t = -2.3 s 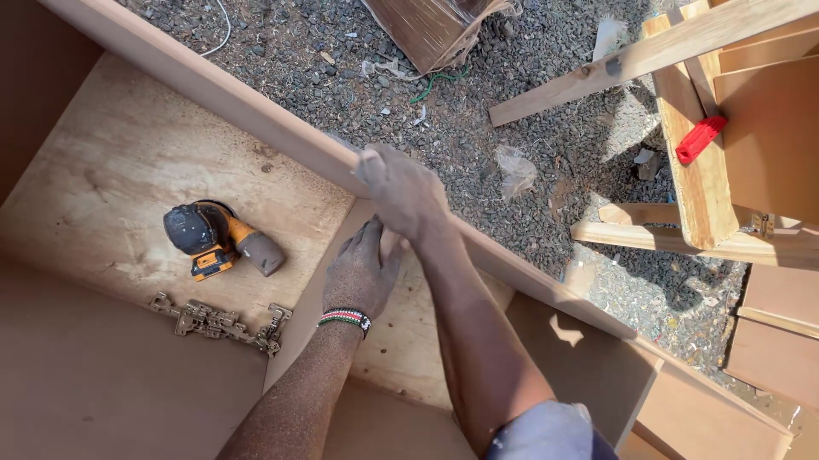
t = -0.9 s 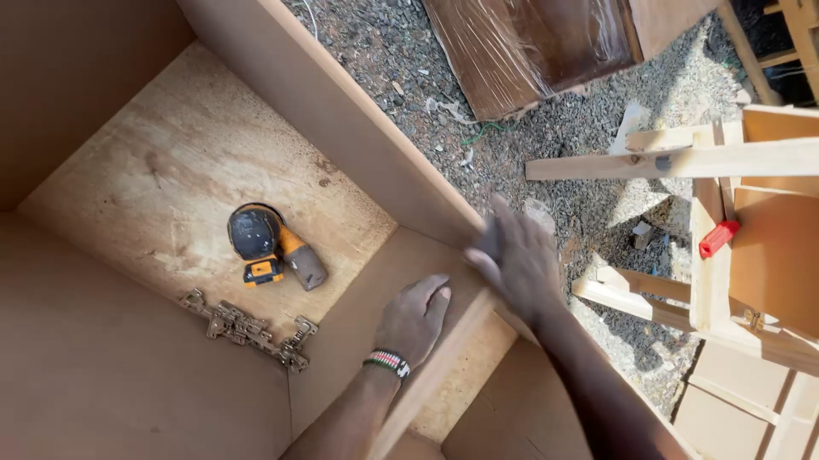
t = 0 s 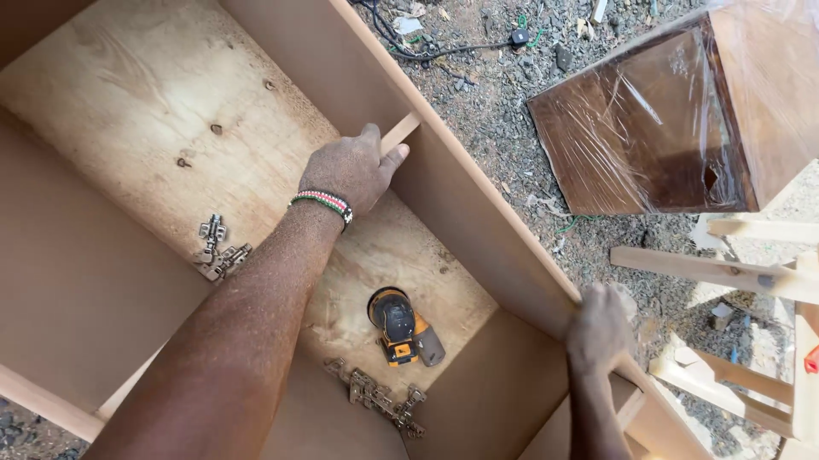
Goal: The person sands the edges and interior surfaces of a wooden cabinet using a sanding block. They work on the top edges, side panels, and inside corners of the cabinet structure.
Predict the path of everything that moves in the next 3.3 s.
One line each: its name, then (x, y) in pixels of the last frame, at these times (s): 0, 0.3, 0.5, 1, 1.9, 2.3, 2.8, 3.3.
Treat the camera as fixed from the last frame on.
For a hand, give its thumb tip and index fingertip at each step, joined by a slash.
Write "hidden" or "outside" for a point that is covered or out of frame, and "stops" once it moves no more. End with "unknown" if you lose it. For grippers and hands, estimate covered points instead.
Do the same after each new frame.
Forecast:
dark sanding block with teal edge: (601, 300) (451, 135) (567, 259) (434, 90) (233, 311) (345, 191) (308, 270) (134, 387)
left hand: (403, 150)/(371, 150) (401, 136)/(397, 114) (393, 150)/(387, 120) (400, 152)/(400, 126) (187, 339)/(205, 309) (149, 367)/(197, 332) (119, 293)/(138, 300) (101, 304)/(104, 317)
right hand: (578, 296)/(587, 295) (436, 118)/(433, 122) (557, 252)/(564, 233) (414, 81)/(453, 64) (246, 286)/(258, 270) (330, 156)/(353, 166) (280, 246)/(321, 259) (123, 400)/(170, 385)

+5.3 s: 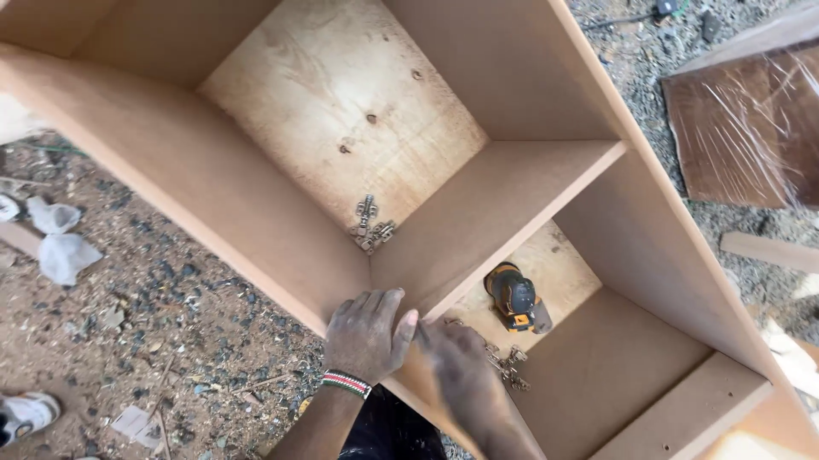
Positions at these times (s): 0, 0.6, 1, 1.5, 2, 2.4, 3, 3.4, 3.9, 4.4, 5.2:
dark sanding block with teal edge: (435, 340) (507, 290) (443, 347) (299, 247) (123, 96) outside outside outside outside outside outside
left hand: (415, 316)/(402, 298) (409, 323)/(401, 330) (351, 357)/(340, 311) (85, 116)/(28, 56) outside outside (56, 18)/(106, 6) outside outside outside outside
right hand: (437, 353)/(433, 321) (490, 299)/(506, 304) (432, 333)/(429, 327) (291, 257)/(303, 229) (128, 67)/(180, 49) outside outside outside outside outside outside

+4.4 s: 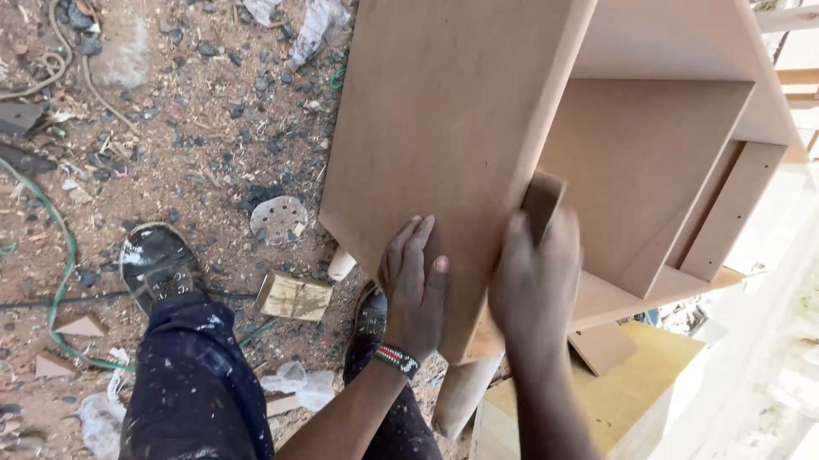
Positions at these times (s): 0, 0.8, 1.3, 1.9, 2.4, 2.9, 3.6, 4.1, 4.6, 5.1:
dark sanding block with teal edge: (539, 211) (506, 312) (497, 321) (542, 309) (535, 184) (510, 295) (476, 310) (473, 351) (484, 385) (487, 386)
left hand: (438, 261)/(427, 223) (437, 287)/(401, 248) (485, 301)/(441, 224) (462, 279)/(450, 224) (450, 279)/(442, 229) (450, 275)/(439, 228) (450, 281)/(438, 233) (455, 284)/(438, 235) stops
right hand: (515, 242)/(507, 259) (510, 290)/(516, 254) (524, 312)/(508, 254) (553, 294)/(557, 249) (502, 210)/(558, 126) (493, 284)/(539, 214) (460, 352)/(499, 290) (469, 390)/(490, 332) (493, 377)/(489, 359) (487, 341)/(494, 354)

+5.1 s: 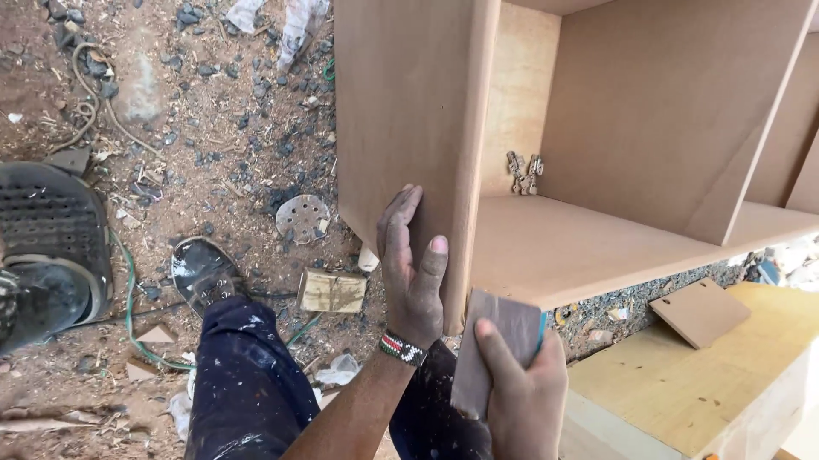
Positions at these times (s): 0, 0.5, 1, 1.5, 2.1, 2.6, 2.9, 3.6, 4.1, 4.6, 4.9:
dark sanding block with teal edge: (499, 348) (489, 347) (511, 289) (458, 250) (452, 109) (467, 273) (509, 298) (426, 239) (418, 244) (423, 271) (411, 135)
left hand: (435, 239)/(417, 190) (440, 238)/(421, 191) (440, 239)/(421, 192) (432, 202)/(426, 171) (424, 167)/(411, 124) (408, 229)/(426, 157) (447, 207)/(525, 164) (470, 65)/(447, 40) (560, 6)/outside (519, 20)/outside (506, 20)/outside
right hand: (492, 298)/(507, 313) (488, 305)/(499, 323) (495, 268)/(520, 286) (460, 265)/(500, 212) (425, 112)/(436, 86) (460, 263)/(498, 242) (506, 293)/(511, 261) (405, 282)/(423, 210) (385, 222)/(404, 209) (415, 245)/(432, 268) (386, 126)/(428, 150)

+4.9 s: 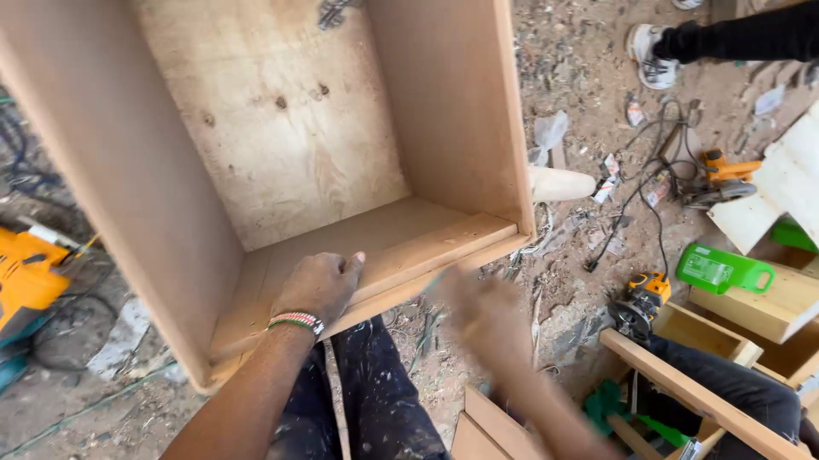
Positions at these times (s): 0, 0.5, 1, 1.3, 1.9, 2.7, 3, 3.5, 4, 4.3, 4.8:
dark sanding block with teal edge: (448, 291) (431, 290) (475, 272) (443, 278) (298, 362) (230, 389) (346, 326) (345, 345) (308, 372) (289, 386) (317, 352)
left hand: (363, 255)/(345, 289) (354, 259)/(344, 282) (351, 256)/(342, 278) (349, 256)/(337, 282) (311, 247)/(328, 259) (177, 306)/(223, 309) (167, 304)/(221, 312) (234, 301)/(225, 305) (176, 297)/(205, 290) (178, 301)/(204, 297) (202, 289)/(208, 289)
right hand: (456, 317)/(447, 269) (453, 313)/(466, 283) (461, 305)/(466, 262) (445, 310)/(449, 265) (336, 371)/(343, 316) (254, 405)/(261, 335) (335, 356)/(349, 314) (343, 354)/(354, 330) (261, 358)/(294, 348) (249, 366)/(286, 361) (315, 343)/(321, 340)

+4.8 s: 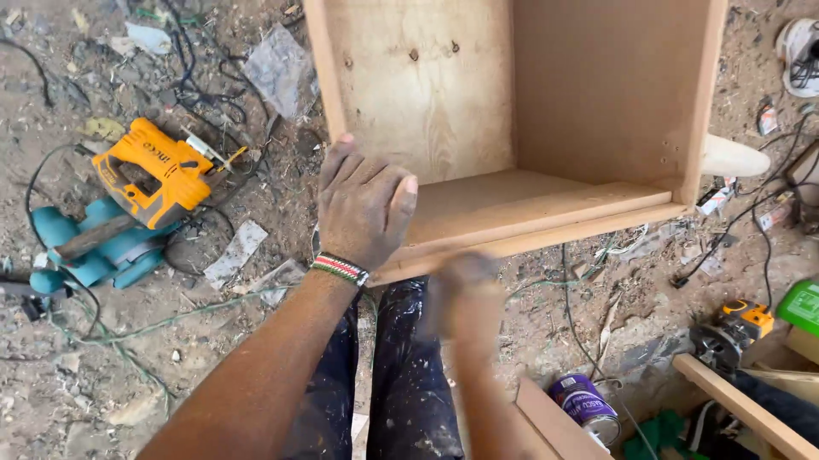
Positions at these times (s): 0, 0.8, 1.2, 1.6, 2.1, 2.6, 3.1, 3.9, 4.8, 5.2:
dark sanding block with teal edge: (456, 286) (426, 287) (548, 250) (722, 208) (689, 199) (652, 217) (566, 227) (427, 274) (467, 272) (349, 276)
left hand: (416, 180)/(408, 187) (417, 186)/(401, 192) (457, 190)/(450, 203) (535, 234)/(516, 208) (574, 217)/(549, 202) (574, 224)/(546, 212) (529, 167)/(543, 166) (453, 204)/(429, 201) (440, 198)/(423, 200) (433, 213)/(414, 215)
right hand: (455, 277)/(461, 276) (440, 250)/(479, 256) (549, 238)/(558, 250) (727, 182)/(736, 209) (717, 190)/(689, 209) (674, 204)/(655, 220) (576, 211)/(609, 240) (435, 246)/(465, 251) (437, 234)/(475, 255) (428, 261)/(424, 247)

